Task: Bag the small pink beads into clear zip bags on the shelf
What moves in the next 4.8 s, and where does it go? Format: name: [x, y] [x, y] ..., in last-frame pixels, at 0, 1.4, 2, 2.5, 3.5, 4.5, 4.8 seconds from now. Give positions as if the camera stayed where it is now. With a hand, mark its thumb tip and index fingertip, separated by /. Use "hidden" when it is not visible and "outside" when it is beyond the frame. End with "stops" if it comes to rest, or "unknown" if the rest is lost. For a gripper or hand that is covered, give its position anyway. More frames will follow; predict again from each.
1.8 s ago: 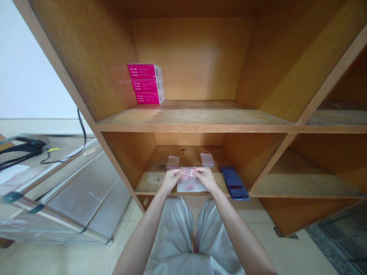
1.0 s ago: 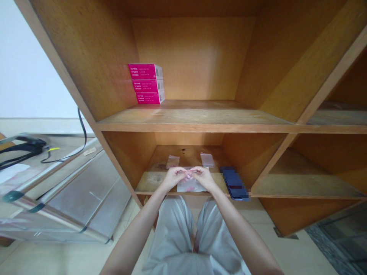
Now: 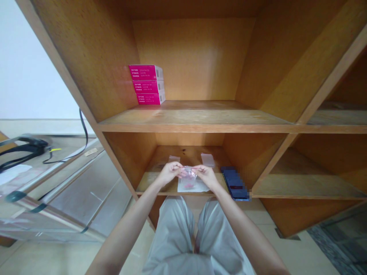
clear zip bag with pink beads: [189, 178] [188, 183] [188, 187] [190, 191] [188, 191] [174, 156] [175, 159]
left hand: [185, 169]/[184, 170] [188, 175]/[188, 176] [187, 178]/[187, 182] [185, 182]/[188, 174] [190, 196]/[185, 188] [178, 159]/[172, 158] [178, 160]/[173, 160]
right hand: [193, 171]/[192, 170] [190, 175]/[189, 175] [191, 179]/[190, 182] [195, 182]/[193, 187] [196, 184]/[192, 182] [206, 173]/[203, 172] [206, 173]/[203, 173]

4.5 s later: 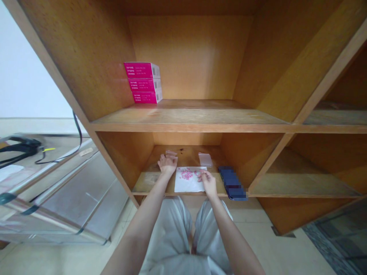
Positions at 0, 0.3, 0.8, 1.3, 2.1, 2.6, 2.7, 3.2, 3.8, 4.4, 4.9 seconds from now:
empty clear zip bag: [205, 159] [205, 159] [205, 159] [205, 159] [204, 158] [205, 155] [207, 153] [186, 162] [184, 169] [184, 172] [182, 169]
left hand: [175, 158]/[169, 158] [175, 160]/[170, 160] [177, 165]/[172, 157] [177, 166]/[176, 159] [176, 166]/[177, 159] [177, 165]/[177, 158] [177, 164]/[177, 158] [180, 163]/[180, 159] [183, 168]/[184, 170] [184, 175]/[185, 178] [182, 174]/[183, 177]
right hand: [203, 172]/[200, 172] [203, 173]/[200, 173] [203, 174]/[200, 173] [204, 171]/[202, 169] [201, 165]/[204, 164] [206, 158]/[206, 158] [209, 154]/[206, 152] [194, 170]/[194, 169] [188, 173]/[186, 171] [187, 175]/[184, 176] [187, 174]/[182, 174]

